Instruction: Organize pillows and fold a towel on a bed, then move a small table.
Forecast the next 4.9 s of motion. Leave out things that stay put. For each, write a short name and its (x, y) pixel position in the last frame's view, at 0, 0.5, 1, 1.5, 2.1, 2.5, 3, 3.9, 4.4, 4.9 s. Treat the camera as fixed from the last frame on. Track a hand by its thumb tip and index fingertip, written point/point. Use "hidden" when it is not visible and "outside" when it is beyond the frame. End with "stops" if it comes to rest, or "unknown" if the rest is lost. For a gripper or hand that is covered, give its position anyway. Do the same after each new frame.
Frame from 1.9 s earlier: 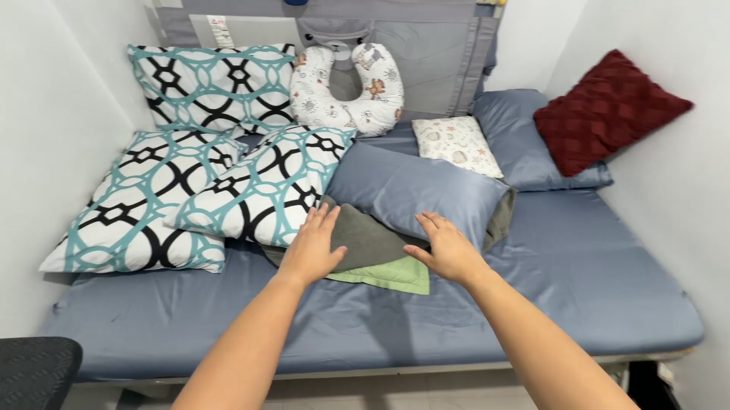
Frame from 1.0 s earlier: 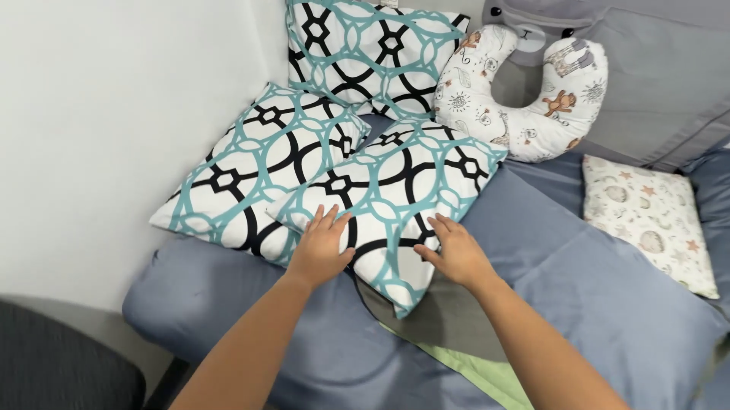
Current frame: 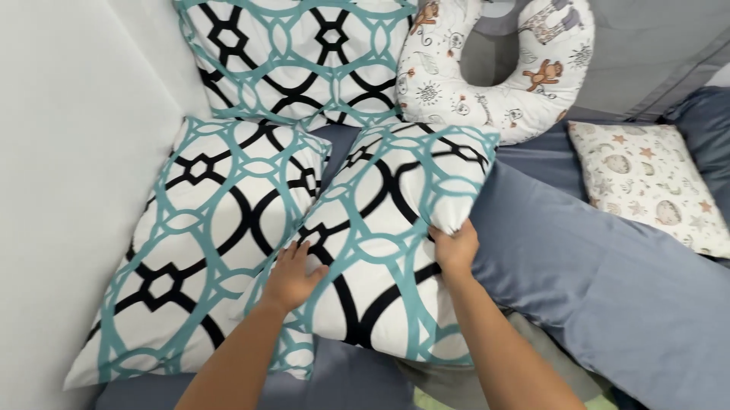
teal and black patterned pillow: (388, 233) (624, 250) (697, 199) stops
teal and black patterned pillow: (205, 251) (205, 251) (205, 251) (205, 251) (241, 232) (364, 197) (340, 152) (307, 158) (368, 216) outside
left hand: (326, 268)/(306, 242) (460, 258)/(452, 254) (447, 264)/(440, 237) (288, 267)/(273, 245) (237, 286)/(235, 297) (344, 183)/(368, 180) (157, 164)/(112, 145) (236, 261)/(218, 241) (175, 308)/(183, 321) outside
right hand: (432, 228)/(448, 215) (710, 200)/outside (580, 277)/(600, 245) (357, 249)/(356, 219) (328, 256)/(343, 237) (416, 169)/(397, 177) (355, 175)/(353, 188) (355, 163)/(351, 167) (389, 205)/(370, 182) outside

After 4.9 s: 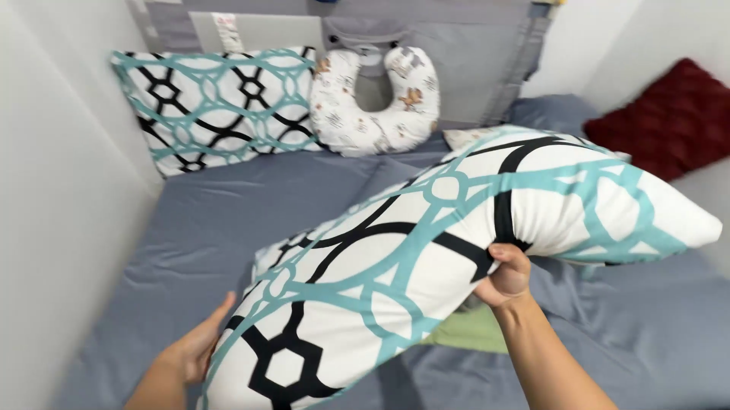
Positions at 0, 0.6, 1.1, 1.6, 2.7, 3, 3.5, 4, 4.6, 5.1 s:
teal and black patterned pillow: (422, 245) (464, 339) (412, 374) (395, 345) (400, 330) (419, 333) (411, 331) (434, 344) (417, 341) (423, 335)
left hand: (232, 298)/(255, 339) (370, 357)/(365, 346) (294, 354)/(294, 339) (260, 325)/(260, 311) (224, 310)/(225, 289) (264, 356)/(264, 339) (292, 359)/(281, 327) (256, 403)/(217, 379) (261, 395)/(213, 402) (292, 348)/(277, 339)
right hand: (497, 248)/(460, 224) (463, 313)/(503, 284) (494, 332)/(516, 315) outside/(492, 377) (418, 271)/(404, 256) (300, 319)/(303, 284) (530, 317)/(566, 314) (593, 378)/(646, 379) (588, 378)/(621, 381) (538, 338)/(546, 337)

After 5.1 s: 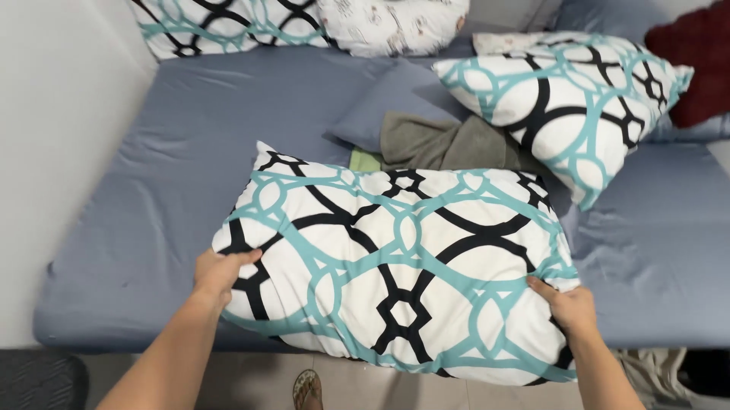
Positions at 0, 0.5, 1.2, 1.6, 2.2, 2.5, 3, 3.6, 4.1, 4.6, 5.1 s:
teal and black patterned pillow: (570, 102) (570, 102) (570, 102) (570, 102) (551, 108) (572, 97) (446, 90) (376, 144) (326, 183) (421, 179) (427, 170)
teal and black patterned pillow: (399, 262) (309, 158) (228, 88) stops
left hand: (258, 253)/(248, 245) (132, 149)/(118, 144) (125, 123)/(104, 103) (217, 173)/(216, 160) (345, 143)/(348, 134) (398, 147)/(401, 147) (404, 100)/(420, 122) (327, 194)/(319, 187) (223, 235)/(234, 234) (273, 197)/(260, 174) (326, 211)/(325, 179)
right hand: (526, 285)/(538, 286) (449, 134)/(460, 133) (365, 88)/(391, 77) (381, 163)/(389, 161) (564, 139)/(533, 143) (563, 91)/(549, 87) (467, 122)/(444, 110) (438, 142)/(446, 145) (410, 136)/(401, 140) (411, 282)/(409, 281) (361, 198)/(355, 173)

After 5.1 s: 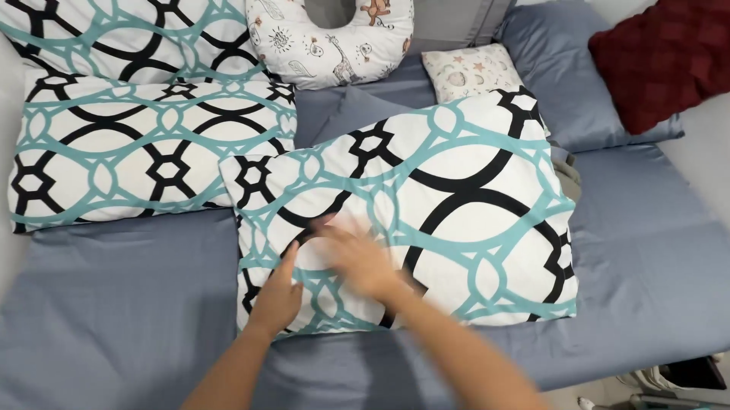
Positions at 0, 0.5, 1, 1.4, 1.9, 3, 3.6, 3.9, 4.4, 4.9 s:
teal and black patterned pillow: (405, 216) (398, 220) (402, 235) (381, 240) (262, 81) (378, 211) (383, 223) (391, 217) (256, 238) (199, 284)
left hand: (300, 281)/(293, 243) (351, 148)/(346, 130) (285, 248)/(265, 250) (217, 265)/(221, 268) (81, 194)/(71, 175) (202, 272)/(152, 255) (271, 225)/(240, 222) (262, 238)/(243, 243) (3, 268)/outside (137, 325)/(126, 311)
right hand: (339, 263)/(327, 237) (369, 170)/(367, 144) (520, 164)/(527, 172) (497, 193)/(499, 197) (467, 66)/(480, 41) (535, 187)/(551, 172) (522, 165)/(535, 167) (474, 131)/(479, 141) (341, 174)/(347, 173) (272, 252)/(298, 236)

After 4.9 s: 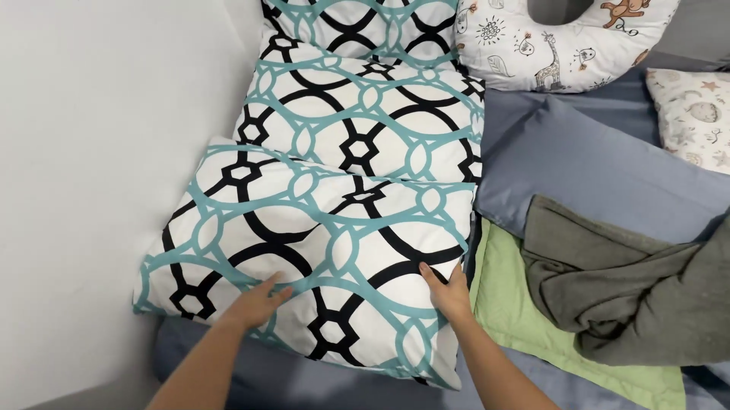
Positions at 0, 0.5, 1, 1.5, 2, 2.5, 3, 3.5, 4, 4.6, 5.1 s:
teal and black patterned pillow: (314, 256) (361, 237) stops
gray towel: (627, 290) (627, 290) (627, 290) (675, 297) (534, 254) (489, 307) (511, 299) stops
blue satin pillow: (593, 171) (593, 171) (593, 171) (593, 171) (593, 171) (622, 240) outside outside outside stops
dark red cushion: outside outside outside outside outside outside outside outside outside (656, 114) (582, 188)
left hand: (291, 292)/(280, 273) (424, 274)/(429, 266) (721, 339)/(728, 329) (718, 302)/(648, 268) (633, 255)/(625, 257) (564, 304)/(549, 266) outside outside outside outside outside
right hand: (425, 268)/(446, 257) (502, 295)/(532, 278) outside outside outside outside outside outside outside outside outside

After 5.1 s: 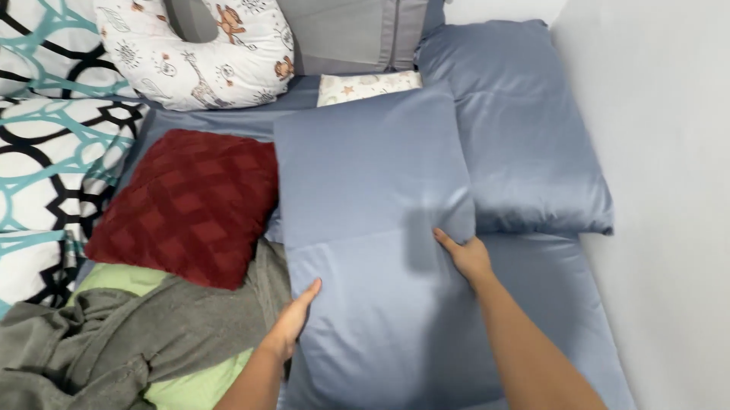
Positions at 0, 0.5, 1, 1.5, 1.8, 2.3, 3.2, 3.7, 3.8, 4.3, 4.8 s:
blue satin pillow: (382, 245) (509, 311) (558, 381) (528, 333) (544, 339) (555, 341) (485, 306) stops
dark red cushion: (188, 205) (188, 205) (188, 205) (188, 205) (188, 205) (188, 205) (188, 205) (184, 289) (189, 296) (479, 186) (667, 116)
left hand: (318, 281)/(311, 294) (404, 270)/(407, 277) (494, 383)/(449, 350) (461, 306)/(436, 259) (485, 327)/(434, 301) outside/(421, 353) (147, 334)/(159, 323) (77, 309)/(146, 303) (123, 316)/(152, 307) (397, 216)/(393, 204) (444, 238)/(439, 229)
right hand: (435, 234)/(454, 235) (589, 242)/(604, 240) (636, 383)/(649, 392) (598, 306)/(619, 313) (591, 329)/(614, 314) (529, 365)/(574, 321) (241, 301)/(279, 266) (160, 369)/(181, 352) (220, 313)/(226, 334) (515, 239)/(497, 228) (633, 166)/(668, 159)

